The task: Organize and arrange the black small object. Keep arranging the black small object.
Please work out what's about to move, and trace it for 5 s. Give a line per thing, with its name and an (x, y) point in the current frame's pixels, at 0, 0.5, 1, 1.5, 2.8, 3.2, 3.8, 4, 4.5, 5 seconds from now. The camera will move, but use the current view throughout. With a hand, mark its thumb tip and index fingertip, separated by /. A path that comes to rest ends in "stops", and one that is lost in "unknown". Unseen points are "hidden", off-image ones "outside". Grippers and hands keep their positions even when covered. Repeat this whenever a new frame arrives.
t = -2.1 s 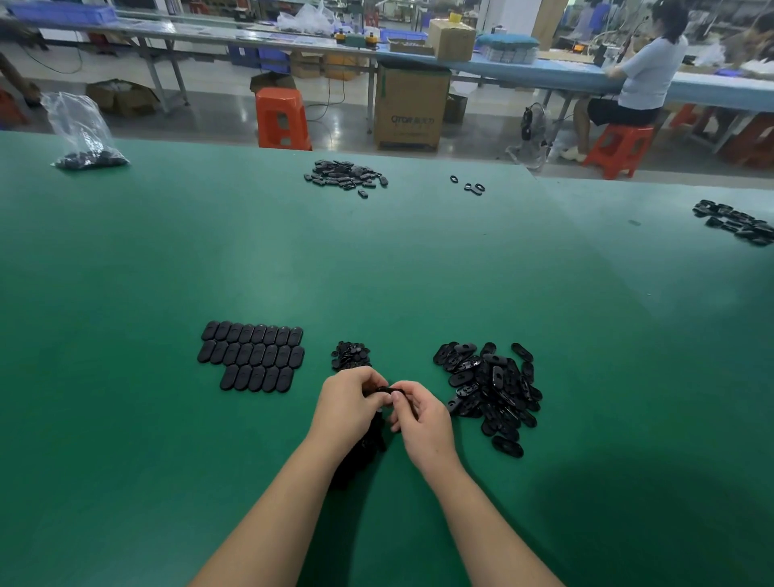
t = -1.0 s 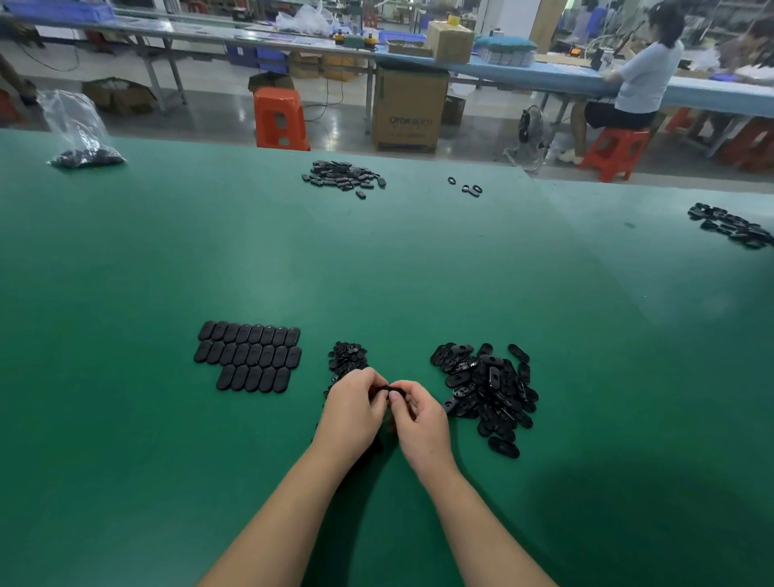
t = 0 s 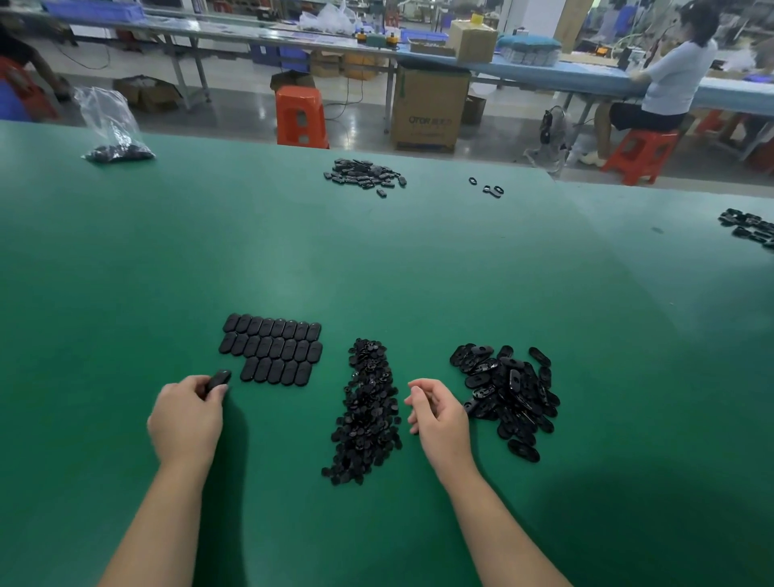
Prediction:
black oval plastic piece: (218, 381) (229, 372) (236, 366) stops
black oval plastic piece: hidden hidden hidden hidden hidden hidden (462, 413) (456, 416) (461, 414) (456, 389)
left hand: (216, 385)/(206, 384) (213, 386)/(224, 374) (221, 377)/(232, 366) (224, 374)/(234, 361) (339, 392)/(337, 395) (338, 394)/(337, 393) (340, 391)/(340, 395) (341, 397)/(343, 394) stops
right hand: (414, 390)/(406, 389) (416, 392)/(406, 392) (414, 393)/(405, 394) (414, 394)/(404, 394) (409, 400)/(400, 401) (471, 413)/(456, 394) (481, 411)/(459, 395) (465, 408)/(451, 402) (451, 413)/(457, 388) (453, 386)/(464, 387)

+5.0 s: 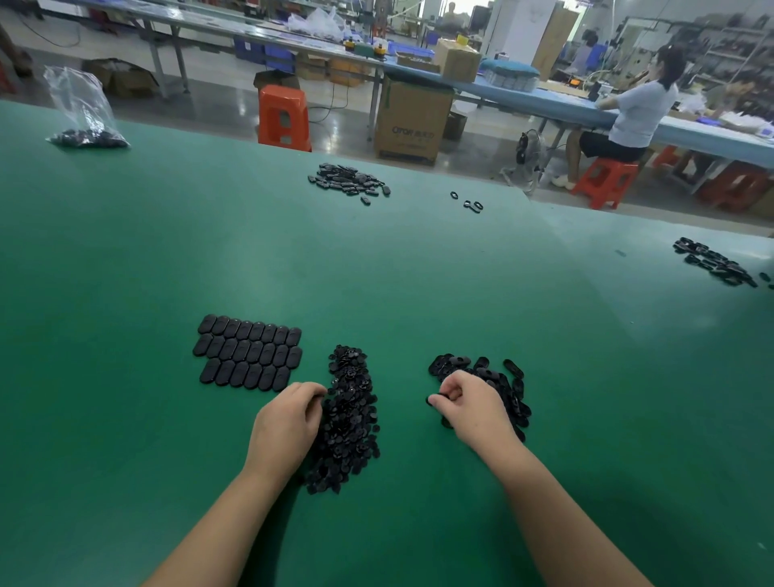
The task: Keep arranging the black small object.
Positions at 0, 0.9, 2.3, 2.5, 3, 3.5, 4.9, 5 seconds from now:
black oval plastic piece: (435, 398) (400, 402) (400, 402) (402, 403) (401, 402) (405, 406) (228, 350) (187, 363)
left hand: (316, 402)/(322, 395) (310, 386)/(319, 375) (389, 405)/(395, 407) (392, 404)/(398, 406) (396, 403)/(395, 388) (390, 406)/(392, 409) (224, 359)/(216, 351) (184, 370)/(176, 368)
right hand: (433, 395)/(443, 397) (408, 412)/(405, 408) (404, 412)/(398, 407) stops

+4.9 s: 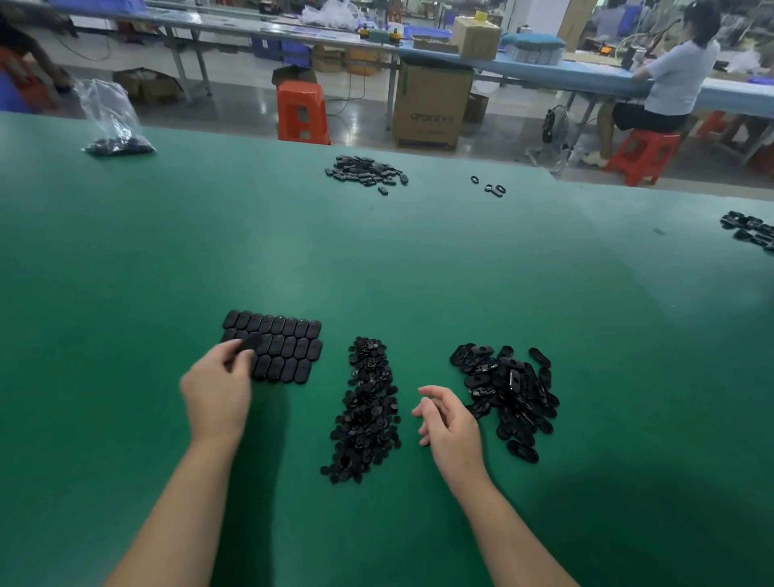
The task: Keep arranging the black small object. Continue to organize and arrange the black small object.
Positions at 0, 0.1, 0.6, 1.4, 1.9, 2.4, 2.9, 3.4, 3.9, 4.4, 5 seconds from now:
black oval plastic piece: (249, 344) (213, 357) (213, 370) (222, 362) stops
black oval plastic piece: hidden hidden hidden hidden hidden (474, 411) (474, 411) (474, 410) (459, 388) (422, 391) (421, 396)
left hand: (246, 353)/(239, 345) (210, 364)/(203, 362) (202, 386)/(205, 374) (217, 372)/(218, 363) (238, 364)/(239, 350) (330, 398)/(347, 384) (330, 397)/(341, 396) (339, 395)/(344, 391) (340, 395)/(343, 392) (340, 397)/(346, 393) (336, 391)/(333, 396)
right hand: (426, 403)/(417, 394) (425, 402)/(416, 397) (425, 404)/(415, 399) (421, 404)/(413, 402) (421, 404)/(413, 402) (418, 407)/(410, 405) (441, 404)/(428, 391) (481, 405)/(473, 392) (460, 391)/(460, 391) (422, 395)/(430, 371) (430, 393)/(427, 389)

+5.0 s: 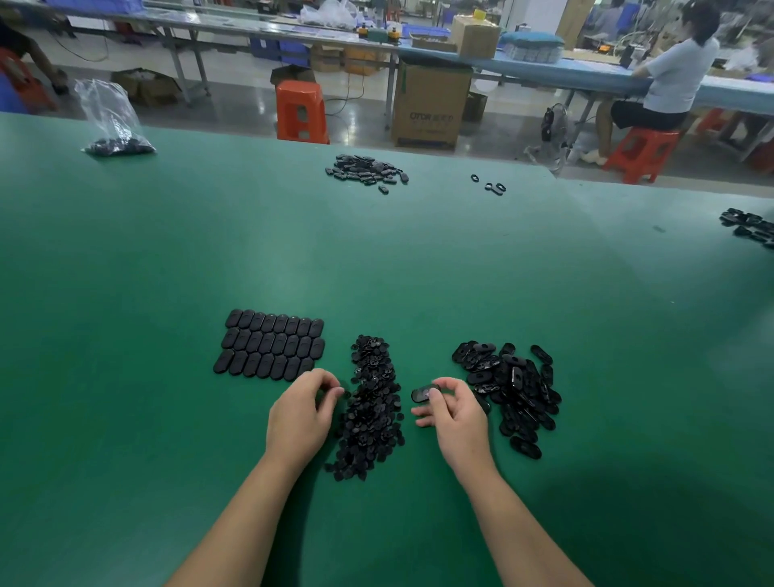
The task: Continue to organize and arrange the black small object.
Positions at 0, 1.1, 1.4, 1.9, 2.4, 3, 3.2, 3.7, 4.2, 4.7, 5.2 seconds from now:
black oval plastic piece: (424, 393) (441, 390) (440, 393) (428, 383) (433, 388) (427, 388) (427, 390) (429, 389) (431, 389) (434, 390) (418, 384)
left hand: (339, 389)/(336, 395) (329, 388)/(336, 384) (328, 388)/(335, 383) (339, 386)/(347, 373) (419, 389)/(425, 389) (424, 391)/(418, 387) (418, 391)/(418, 391) (418, 388)/(419, 389) (420, 389)/(419, 391) (422, 389)/(425, 382) (404, 389)/(412, 374)
right hand: (433, 391)/(430, 387) (440, 393)/(440, 390) (439, 395)/(440, 374) (436, 392)/(429, 384) (431, 394)/(426, 385) (432, 396)/(425, 390) (426, 397)/(421, 389) (429, 395)/(424, 391) (429, 395)/(424, 388) (433, 393)/(429, 393) (431, 390)/(427, 385)

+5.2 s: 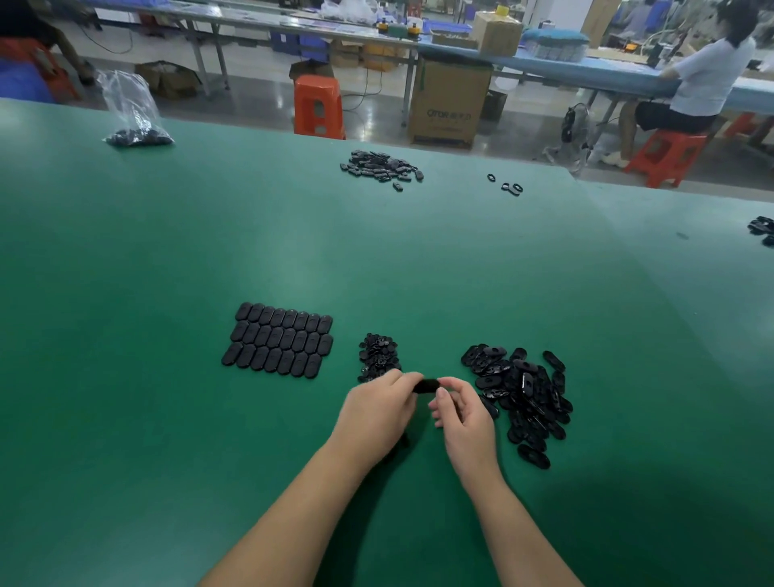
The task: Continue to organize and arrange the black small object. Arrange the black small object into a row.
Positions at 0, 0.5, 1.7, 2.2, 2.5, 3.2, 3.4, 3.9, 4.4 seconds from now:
black oval plastic piece: (426, 386) (218, 357) (219, 349) stops
black oval plastic piece: hidden (486, 406) (486, 406) (486, 406) (486, 406) (486, 406) (486, 406) (476, 406) (466, 405)
left hand: (411, 390)/(419, 376) (213, 367)/(205, 360) (203, 359)/(211, 351) (203, 354)/(209, 350) (209, 351)/(211, 349) (315, 361)/(319, 352) (343, 380)/(349, 374) (348, 383)/(351, 386) (347, 382)/(349, 387)
right hand: (439, 393)/(434, 387) (440, 394)/(431, 394) (439, 394)/(429, 397) (439, 394)/(428, 397) (438, 393)/(428, 398) (437, 393)/(428, 398) (434, 396)/(426, 398) (461, 397)/(459, 378) (465, 408)/(459, 385)

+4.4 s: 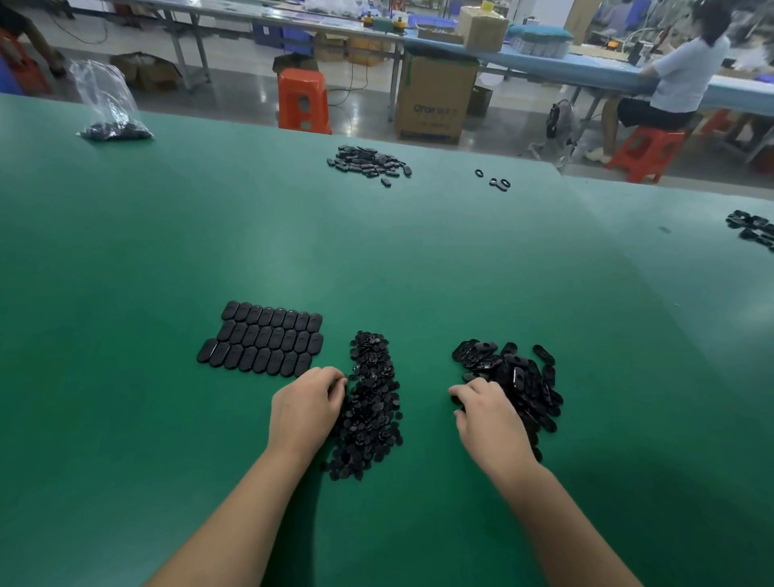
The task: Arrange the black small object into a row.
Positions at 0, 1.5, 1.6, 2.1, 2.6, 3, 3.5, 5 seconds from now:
black oval plastic piece: (458, 401) (436, 385) (436, 381) (427, 384) (426, 389) (432, 386) (428, 387) (441, 382)
left hand: (338, 380)/(341, 386) (337, 380)/(341, 382) (339, 383)/(342, 382) (334, 380)/(337, 381) (328, 376)/(334, 369) (324, 375)/(336, 366) (401, 383)/(411, 381) (427, 381)/(428, 381)
right hand: (458, 403)/(452, 381) (433, 391)/(430, 385) (435, 389)/(427, 377) (426, 398)/(432, 376) (418, 397)/(422, 395) (423, 392)/(418, 393) (425, 395)/(431, 387) (438, 388)/(435, 384)

